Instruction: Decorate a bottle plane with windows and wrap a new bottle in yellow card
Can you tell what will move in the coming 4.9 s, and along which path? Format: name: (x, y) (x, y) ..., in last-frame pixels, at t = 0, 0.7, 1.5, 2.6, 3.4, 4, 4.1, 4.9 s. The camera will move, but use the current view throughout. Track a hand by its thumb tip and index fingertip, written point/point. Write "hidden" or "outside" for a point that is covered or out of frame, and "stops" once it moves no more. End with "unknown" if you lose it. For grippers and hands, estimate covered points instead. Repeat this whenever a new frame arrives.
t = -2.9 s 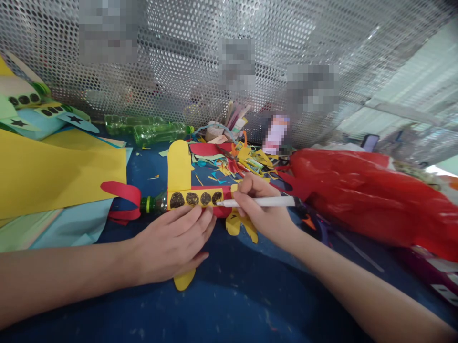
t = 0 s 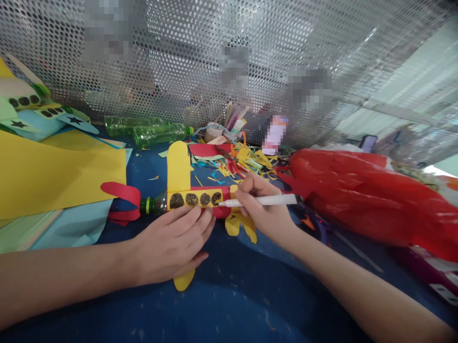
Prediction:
white marker pen with black ink: (258, 201) (260, 200) (260, 199) (260, 200) (262, 198) (261, 199) (263, 198) (264, 194)
right hand: (234, 190)/(248, 200) (235, 188)/(249, 199) (236, 188)/(250, 198) (235, 188)/(250, 199) (237, 186)/(251, 196) (236, 188)/(250, 197) (237, 187)/(251, 196) (239, 181)/(254, 193)

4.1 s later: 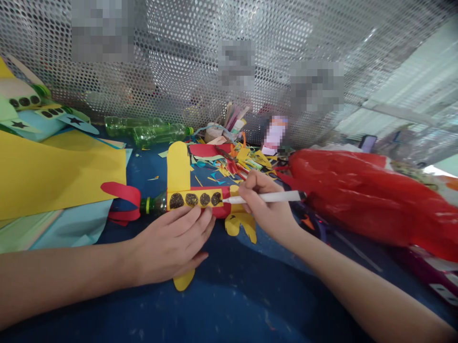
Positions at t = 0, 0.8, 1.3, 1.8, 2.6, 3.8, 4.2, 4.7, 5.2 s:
bottle plane with red body and yellow wings: (197, 203) (197, 203) (198, 195) (194, 200) (197, 196) (212, 175) (214, 176) (209, 173) (208, 171)
white marker pen with black ink: (263, 198) (264, 194) (277, 180) (271, 185) (277, 183) (258, 197) (265, 197) (270, 192) (271, 190)
left hand: (209, 251)/(214, 221) (210, 250)/(214, 222) (207, 242)/(213, 210) (177, 159)/(191, 158) (230, 194)/(243, 156) (170, 162)/(157, 173) (211, 213)/(215, 208) (219, 191)/(219, 192) (212, 189)/(219, 185)
right hand: (237, 187)/(251, 196) (239, 181)/(254, 193) (271, 156)/(260, 172) (262, 164)/(257, 174) (275, 164)/(270, 172) (246, 182)/(241, 180) (254, 178)/(244, 189) (256, 173)/(251, 186) (263, 171)/(258, 180)

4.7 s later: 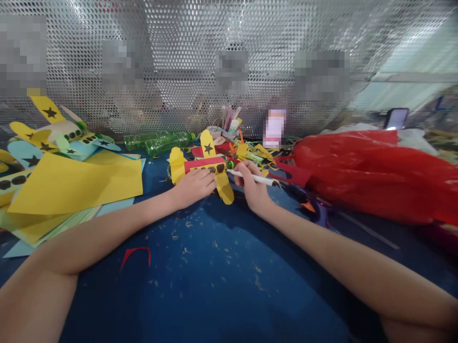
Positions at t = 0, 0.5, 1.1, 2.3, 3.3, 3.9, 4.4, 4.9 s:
bottle plane with red body and yellow wings: (205, 169) (203, 168) (197, 164) (196, 170) (197, 174) stops
white marker pen with black ink: (253, 177) (253, 176) (247, 182) (237, 182) (234, 185) stops
left hand: (213, 182)/(215, 185) (208, 181)/(215, 178) (198, 174)/(208, 156) (209, 216)/(211, 201) (209, 215)/(214, 202) stops
right hand: (239, 163)/(238, 174) (243, 160)/(243, 169) (235, 168)/(232, 179) (227, 175)/(227, 183) (224, 181)/(232, 184) stops

